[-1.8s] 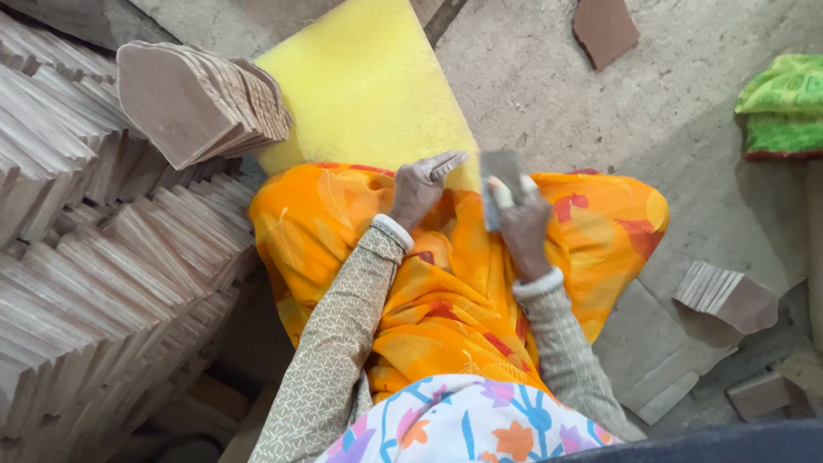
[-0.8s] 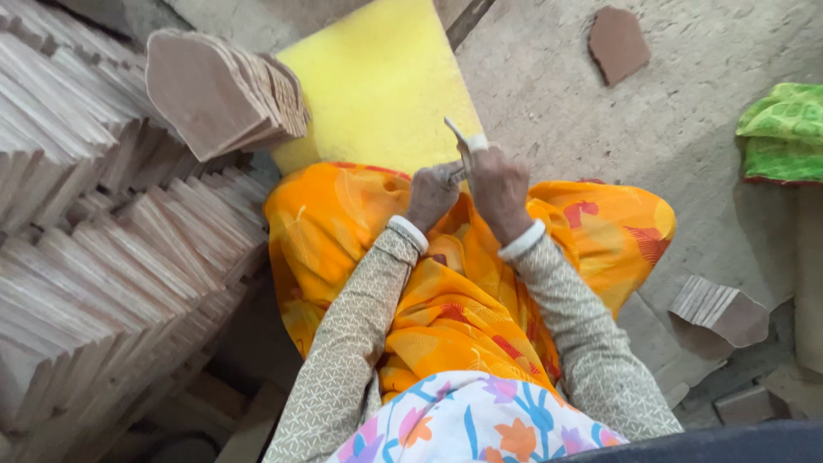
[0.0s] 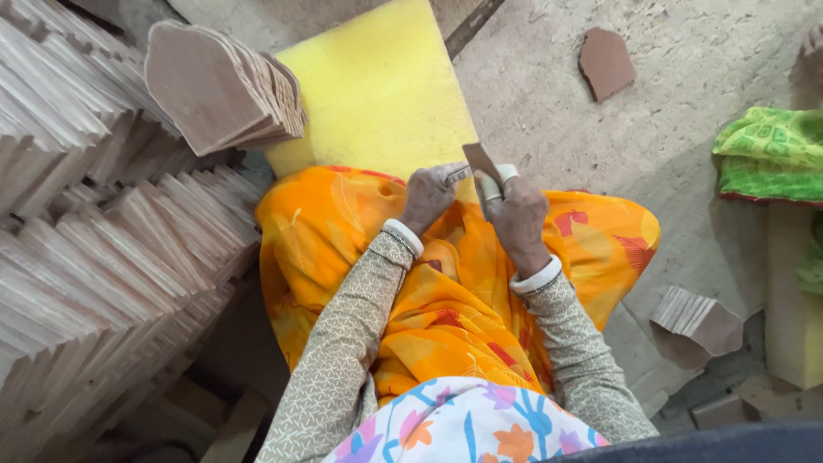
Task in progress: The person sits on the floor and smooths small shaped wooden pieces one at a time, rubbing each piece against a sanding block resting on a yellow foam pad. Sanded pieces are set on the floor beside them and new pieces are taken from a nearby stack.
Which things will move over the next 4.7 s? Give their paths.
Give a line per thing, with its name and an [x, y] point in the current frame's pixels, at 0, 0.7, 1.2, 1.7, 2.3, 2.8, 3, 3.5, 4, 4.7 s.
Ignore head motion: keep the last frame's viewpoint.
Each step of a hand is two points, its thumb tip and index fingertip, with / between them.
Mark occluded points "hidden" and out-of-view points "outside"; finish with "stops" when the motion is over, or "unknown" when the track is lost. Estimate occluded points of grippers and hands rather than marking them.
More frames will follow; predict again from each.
grey sanding block: [485, 171] [458, 158] [466, 196] [488, 175] [475, 150] [464, 169] [482, 185] [661, 193] outside [506, 121]
shield-shaped wooden piece: [457, 175] [451, 179] [456, 168] [446, 175] [430, 185] [439, 171] [432, 164] [406, 154] [442, 139] [481, 139]
left hand: [456, 178]/[464, 166] [453, 178]/[463, 174] [453, 179]/[472, 162] [439, 176]/[440, 179] [448, 182]/[449, 186] [435, 177]/[436, 179] [433, 162]/[423, 168] [420, 141]/[416, 125] [452, 141]/[465, 126] [467, 151]/[466, 145]
right hand: [474, 174]/[488, 174] [460, 167]/[472, 173] [470, 202]/[481, 205] [485, 170]/[492, 170] [474, 165]/[485, 173] [466, 184]/[478, 180] [497, 194]/[504, 198] unknown

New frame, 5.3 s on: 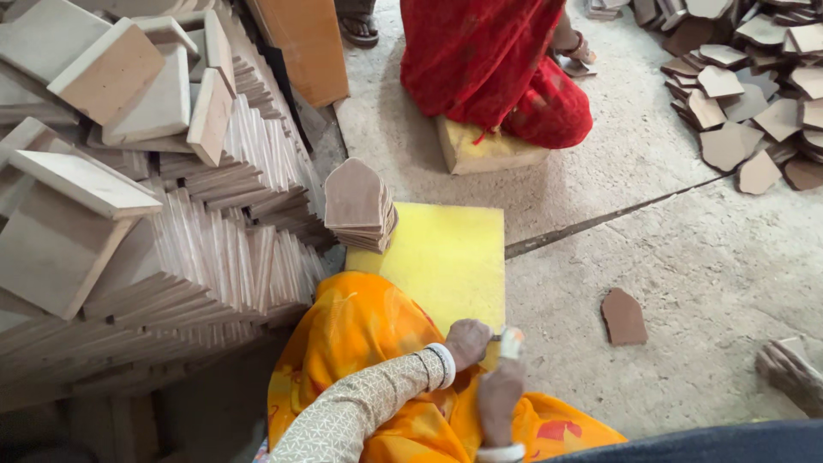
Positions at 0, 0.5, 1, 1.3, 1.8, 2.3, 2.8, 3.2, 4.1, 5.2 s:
grey sanding block: [509, 345] [507, 350] [507, 354] [521, 368] [523, 351] [491, 338] [512, 357] [519, 352] [521, 353] [494, 359]
shield-shaped wooden piece: [492, 337] [491, 340] [485, 344] [493, 349] [490, 341] [469, 346] [485, 349] [486, 355] [496, 353] [485, 352]
left hand: [492, 334]/[493, 333] [485, 342]/[488, 343] [487, 347]/[484, 349] [479, 344]/[481, 342] [471, 348]/[477, 337] [466, 354]/[473, 346] [473, 353]/[478, 344] [486, 355]/[493, 348] stops
right hand: [497, 363]/[505, 355] [495, 366]/[500, 358] [486, 376]/[496, 372] [515, 381]/[518, 367] [508, 372]/[512, 364] [483, 362]/[499, 330] [509, 386]/[512, 366] [503, 380]/[511, 355] [511, 365]/[512, 363] [480, 382]/[493, 360]

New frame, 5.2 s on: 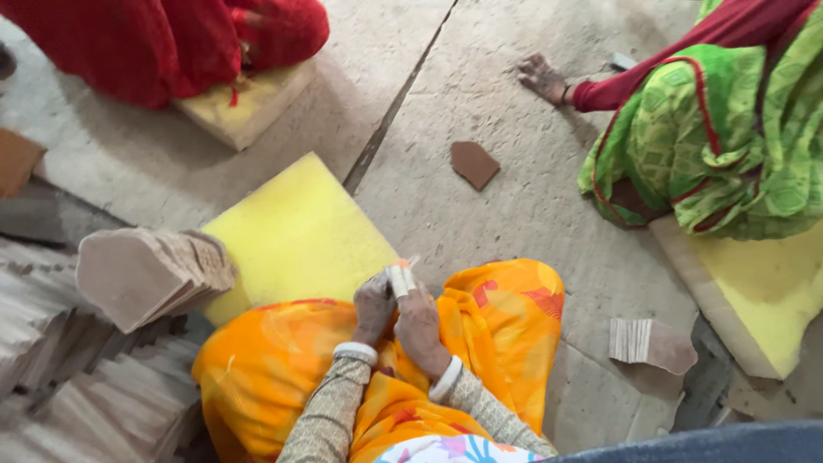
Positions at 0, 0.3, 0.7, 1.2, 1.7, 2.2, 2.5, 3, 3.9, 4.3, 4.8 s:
grey sanding block: [403, 277] [415, 254] [421, 252] [410, 253] [600, 248] outside [405, 240] [397, 259] [379, 278] [395, 285] [394, 283]
shield-shaped wooden piece: [393, 277] [397, 272] [400, 266] [394, 269] [392, 257] [380, 262] [388, 272] [382, 276] [386, 264] [400, 271] [385, 273]
left hand: [397, 280]/[398, 272] [393, 269]/[397, 259] [396, 271]/[398, 260] [394, 265]/[398, 256] [383, 259]/[384, 251] [372, 266]/[374, 256] [382, 279]/[379, 268] [384, 281]/[387, 267] [383, 278]/[382, 276] [391, 287]/[388, 284] [390, 288]/[388, 280]
right hand: [406, 303]/[403, 278] [416, 276]/[412, 263] [418, 274]/[417, 263] [414, 272]/[408, 249] [718, 226]/[716, 208] outside [428, 263]/[418, 244] [401, 280]/[391, 260] [392, 293]/[381, 264] [411, 309]/[404, 299] [406, 302]/[396, 279]

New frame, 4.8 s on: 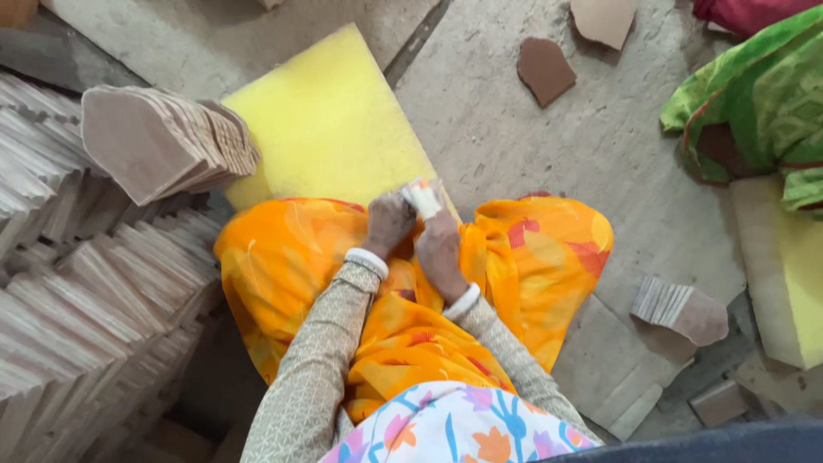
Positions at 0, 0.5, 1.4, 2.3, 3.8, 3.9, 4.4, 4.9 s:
grey sanding block: [423, 198] [481, 173] [349, 157] [358, 219] [445, 153] [457, 165] [466, 166] [464, 170]
shield-shaped wooden piece: [414, 188] [392, 194] hidden [375, 200] [401, 214] [408, 218] [300, 127] [131, 136]
left hand: [417, 202]/[417, 193] [371, 173]/[393, 160] [332, 176]/[381, 153] [340, 191]/[374, 162] [377, 175]/[415, 170] [380, 177]/[413, 175] [287, 162]/[286, 160] [186, 128]/[188, 115]
right hand: [432, 220]/[425, 195] [471, 198]/[480, 161] [420, 184]/[407, 155] [349, 263]/[360, 213] [434, 145]/[434, 131] [456, 156]/[452, 144] [473, 151]/[461, 141] [469, 154]/[456, 147]

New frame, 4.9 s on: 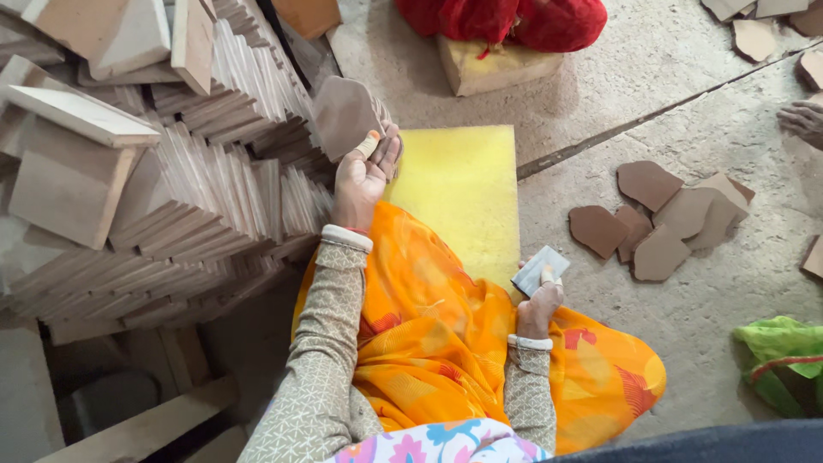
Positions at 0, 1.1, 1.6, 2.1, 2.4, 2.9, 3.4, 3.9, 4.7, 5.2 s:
grey sanding block: [540, 273] [644, 306] [632, 294] [603, 269] [535, 264] [492, 268] [485, 281] [486, 279] [505, 223] [512, 221]
dark brown shield-shaped wooden piece: [597, 230] [597, 230] [593, 244] [485, 253] [494, 254] [497, 249] [495, 256] [493, 258] [485, 240] [486, 235]
left hand: [371, 134]/[376, 128] [545, 236]/[549, 227] [564, 258]/[601, 222] [477, 263]/[463, 226] [479, 243]/[476, 232] [479, 248]/[476, 235] [477, 253]/[474, 241] [473, 252]/[469, 240] [474, 238]/[474, 227] [466, 214]/[484, 215]
right hand: [551, 261]/[543, 252] [659, 308]/[650, 293] [645, 296]/[638, 282] [600, 278]/[606, 267] [540, 278]/[550, 261] [476, 287]/[491, 262] [465, 300]/[485, 273] [465, 296]/[487, 270] [486, 234]/[504, 212] [489, 230]/[505, 214]

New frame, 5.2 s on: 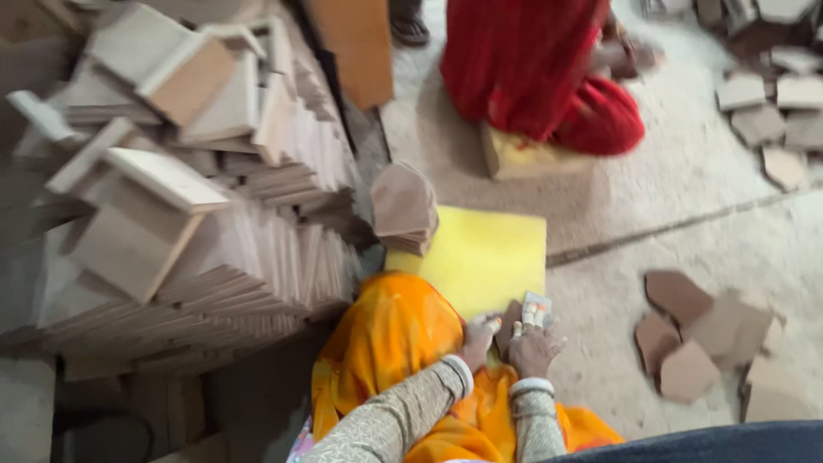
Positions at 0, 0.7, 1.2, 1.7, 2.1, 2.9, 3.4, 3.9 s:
grey sanding block: [536, 313] [514, 309] [530, 300] [533, 301] [518, 340] [501, 301] [511, 300] [518, 301]
dark brown shield-shaped wooden piece: [511, 325] [495, 323] [504, 322] [506, 327] [509, 325] [485, 321] [486, 327] [487, 330]
left hand: [491, 298]/[508, 301] [468, 283]/[516, 296] [474, 286]/[522, 295] [480, 290]/[526, 299] [477, 289]/[523, 302] [488, 298]/[515, 301] [484, 305]/[511, 308] [485, 304]/[508, 307]
right hand: [512, 318]/[529, 303] [502, 326]/[517, 303] [507, 305]/[525, 282] [513, 304]/[533, 284] [502, 354]/[518, 328] [485, 315]/[498, 288] [487, 314]/[507, 289] [490, 312]/[512, 286]

